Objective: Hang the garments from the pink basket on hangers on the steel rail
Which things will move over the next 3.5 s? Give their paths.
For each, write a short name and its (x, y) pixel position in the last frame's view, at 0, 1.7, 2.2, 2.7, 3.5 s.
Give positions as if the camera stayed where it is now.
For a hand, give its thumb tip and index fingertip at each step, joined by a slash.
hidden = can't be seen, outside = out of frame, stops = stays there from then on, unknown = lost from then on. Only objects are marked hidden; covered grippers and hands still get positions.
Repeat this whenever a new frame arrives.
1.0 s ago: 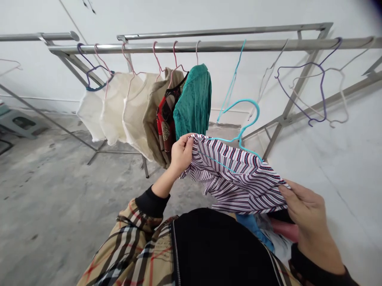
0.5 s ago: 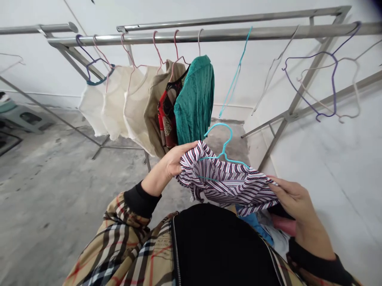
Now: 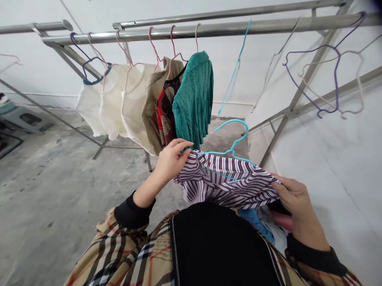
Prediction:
striped shirt: (227, 183) (241, 176) (246, 172) (235, 162) (199, 130)
turquoise hanger: (232, 157) (254, 144) (250, 141) (238, 110) (220, 60)
left hand: (190, 149)/(193, 145) (193, 138)/(190, 135) (208, 135)/(208, 138) (209, 145)/(207, 138) (180, 172)/(178, 167)
right hand: (270, 183)/(264, 178) (293, 183)/(292, 177) (286, 185)/(282, 178) unknown

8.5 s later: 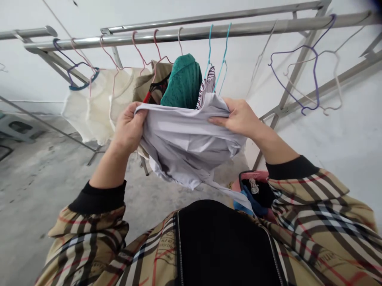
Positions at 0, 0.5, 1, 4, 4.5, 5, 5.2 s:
light grey garment: (188, 141) (148, 139) (136, 142) (195, 187) (180, 182) (183, 171) (187, 170)
turquoise hanger: (222, 73) (222, 73) (222, 73) (218, 79) (228, 108) (237, 176) (237, 192)
left hand: (147, 104)/(146, 112) (51, 57)/(55, 69) (55, 66)/(69, 84) (189, 184)/(176, 197) (175, 157)/(174, 167) (173, 148)/(175, 149) (177, 150)/(180, 151)
right hand: (210, 120)/(210, 112) (198, 130)/(200, 131) (195, 113)/(197, 119) (207, 84)/(209, 84) (227, 130)/(224, 128) (252, 174)/(247, 177) (250, 182)/(252, 191)

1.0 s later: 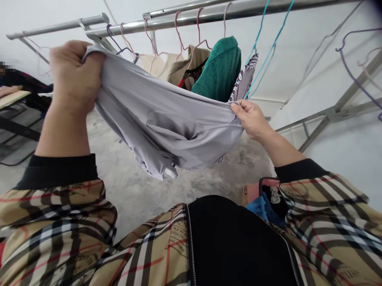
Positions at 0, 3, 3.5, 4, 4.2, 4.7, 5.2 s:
light grey garment: (167, 126) (221, 180) (204, 172) (207, 162) (211, 162) (213, 167) (220, 173)
turquoise hanger: (264, 64) (262, 66) (270, 101) (263, 179) (261, 196) (258, 187) (246, 185)
left hand: (112, 43)/(119, 62) (217, 175)/(199, 185) (203, 147)/(199, 156) (200, 137)/(201, 139) (204, 140)/(206, 141) (211, 145)/(210, 146) (231, 165)/(227, 169)
right hand: (230, 103)/(230, 111) (249, 70)/(250, 71) (267, 126)/(261, 123) (286, 181)/(277, 183) (281, 190)/(280, 199) (279, 187)/(290, 205) (251, 177)/(258, 192)

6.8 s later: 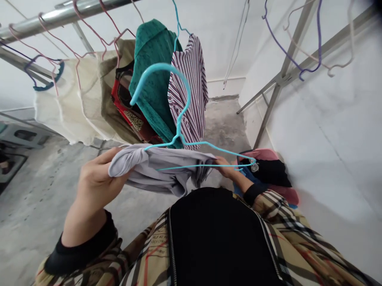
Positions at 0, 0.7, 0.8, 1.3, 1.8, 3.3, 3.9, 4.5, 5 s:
light grey garment: (164, 170) (187, 161) (187, 161) (198, 159) (198, 155) (219, 154) (214, 153) (229, 161) (250, 150)
turquoise hanger: (185, 153) (174, 154) (174, 153) (184, 153) (183, 151) (215, 128) (208, 144) (219, 134) (230, 96)
left hand: (134, 165)/(145, 165) (142, 168)/(147, 168) (144, 167)/(147, 167) (159, 167)/(162, 165) (161, 166)/(164, 163) (170, 170)/(172, 166) (160, 151)/(165, 148) (171, 138)/(175, 136) (176, 97)/(164, 81)
right hand: (208, 159)/(207, 164) (241, 127)/(243, 132) (242, 125)/(243, 130) (237, 111)/(238, 116) (234, 107)/(235, 112) (262, 146)/(261, 152) (259, 148)/(250, 155) (299, 165)/(279, 160) (301, 158)/(288, 161)

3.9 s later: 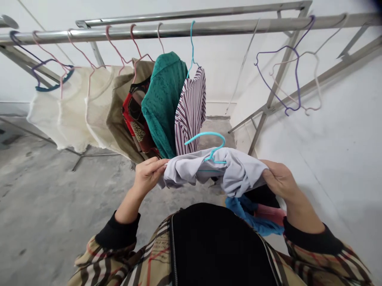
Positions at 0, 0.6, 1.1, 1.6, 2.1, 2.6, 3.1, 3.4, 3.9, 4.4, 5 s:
striped shirt: (190, 110) (190, 110) (190, 110) (190, 125) (185, 124) (191, 101) stops
light grey garment: (215, 170) (229, 179) (249, 169) (212, 136) (198, 129) (209, 110) stops
turquoise hanger: (211, 161) (222, 152) (235, 122) (217, 67) (201, 65) (207, 61) stops
white hanger: (242, 68) (242, 68) (242, 68) (242, 68) (242, 68) (242, 68) (242, 68) (255, 72) (213, 125) (267, 190) (308, 228)
left hand: (165, 165)/(170, 161) (178, 153)/(181, 150) (184, 115)/(175, 100) (181, 107)/(179, 95) (181, 105)/(180, 95) (215, 122)/(214, 104) (230, 93)/(226, 84) (256, 85)/(253, 89) (234, 162)/(233, 165) (232, 214)/(232, 212) (244, 188)/(245, 185)
right hand: (260, 169)/(251, 174) (295, 187)/(277, 181) (300, 181)/(287, 183) (232, 107)/(226, 116) (198, 98)/(199, 100) (215, 161)/(213, 152) (242, 181)/(237, 175) (248, 181)/(240, 177) (248, 181)/(245, 170) (272, 198)/(266, 191) (300, 240)/(288, 238)

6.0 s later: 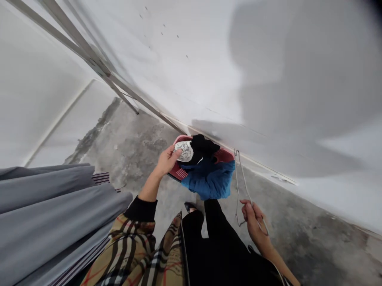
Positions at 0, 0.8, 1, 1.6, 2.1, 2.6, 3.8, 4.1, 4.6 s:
white hanger: (244, 195) (187, 193) (137, 238) hidden hidden hidden outside outside outside
right hand: (246, 203)/(240, 203) (205, 234)/(198, 222) outside/(165, 282) unknown

